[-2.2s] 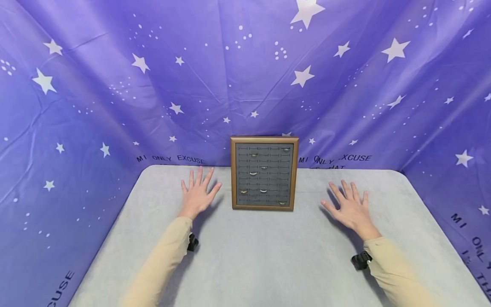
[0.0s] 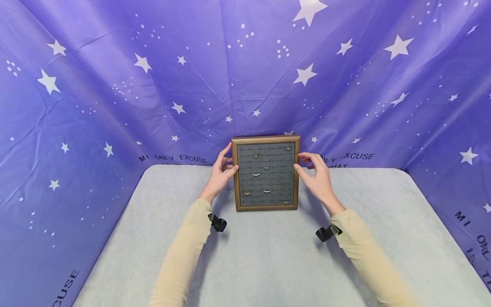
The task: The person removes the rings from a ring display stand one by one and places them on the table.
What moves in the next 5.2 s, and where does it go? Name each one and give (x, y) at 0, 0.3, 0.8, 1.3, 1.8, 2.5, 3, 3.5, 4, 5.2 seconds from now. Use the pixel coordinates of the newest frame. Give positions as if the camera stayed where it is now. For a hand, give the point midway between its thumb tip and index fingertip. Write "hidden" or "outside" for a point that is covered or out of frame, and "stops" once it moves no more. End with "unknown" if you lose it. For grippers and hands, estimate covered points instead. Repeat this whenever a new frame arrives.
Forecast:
metal ring: (288, 148) (288, 148) (288, 148) (287, 149) (287, 151) (292, 155) (294, 163) (299, 175) (306, 181) (314, 200)
right hand: (301, 160) (297, 152) (293, 149) (291, 149) (293, 151) (298, 156) (300, 162) (305, 175) (312, 184) (320, 202)

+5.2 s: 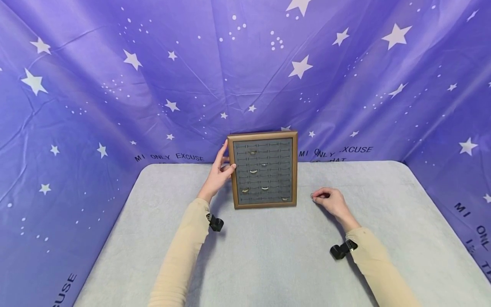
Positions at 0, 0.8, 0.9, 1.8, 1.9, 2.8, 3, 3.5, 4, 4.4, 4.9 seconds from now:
right hand: (319, 198) (320, 197) (319, 197) (301, 180) (300, 177) (273, 159) (268, 154) (256, 153) (254, 156) (255, 154) (257, 154)

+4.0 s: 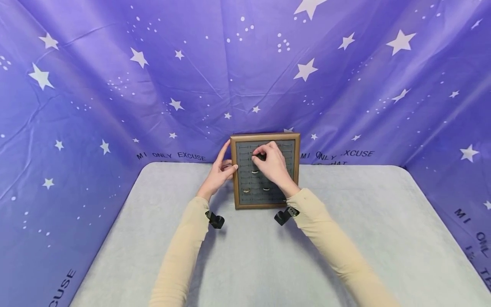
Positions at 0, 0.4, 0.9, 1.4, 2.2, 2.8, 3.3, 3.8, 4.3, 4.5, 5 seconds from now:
metal ring: (254, 155) (255, 155) (257, 155) (262, 157) (283, 168) (300, 181) (309, 186) (317, 190) (323, 196) (324, 197) (326, 198)
right hand: (256, 157) (258, 155) (260, 155) (266, 156) (288, 170) (304, 184) (313, 189) (323, 194) (327, 198) (329, 198) (333, 200)

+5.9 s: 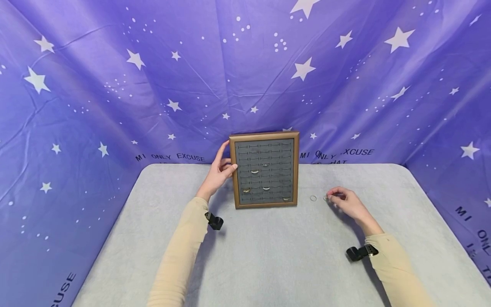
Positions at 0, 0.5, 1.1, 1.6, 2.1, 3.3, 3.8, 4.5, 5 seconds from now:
right hand: (333, 196) (325, 193) (311, 184) (297, 182) (284, 172) (269, 169) stops

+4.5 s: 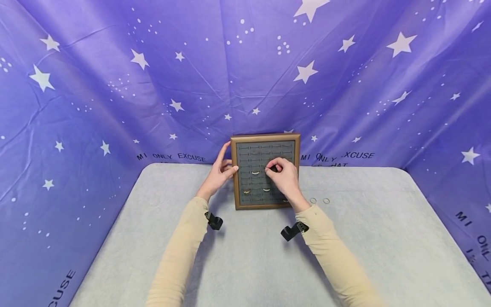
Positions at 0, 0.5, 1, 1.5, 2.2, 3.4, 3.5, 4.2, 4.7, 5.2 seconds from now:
metal ring: (266, 169) (266, 173) (269, 177) (276, 181) (293, 183) (326, 192) (329, 194) (335, 199) stops
right hand: (271, 169) (271, 173) (273, 177) (280, 183) (298, 184) (333, 195) (334, 196) (341, 200) (341, 203) (344, 204)

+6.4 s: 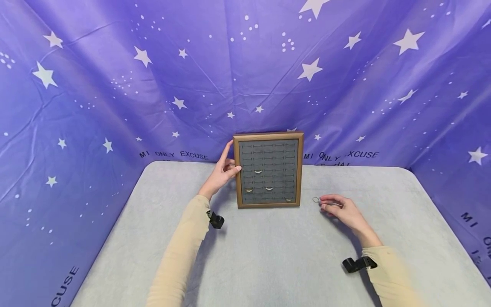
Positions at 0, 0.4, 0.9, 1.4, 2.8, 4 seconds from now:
right hand: (326, 203) (313, 202) (298, 195) (285, 183) (260, 175) (261, 179)

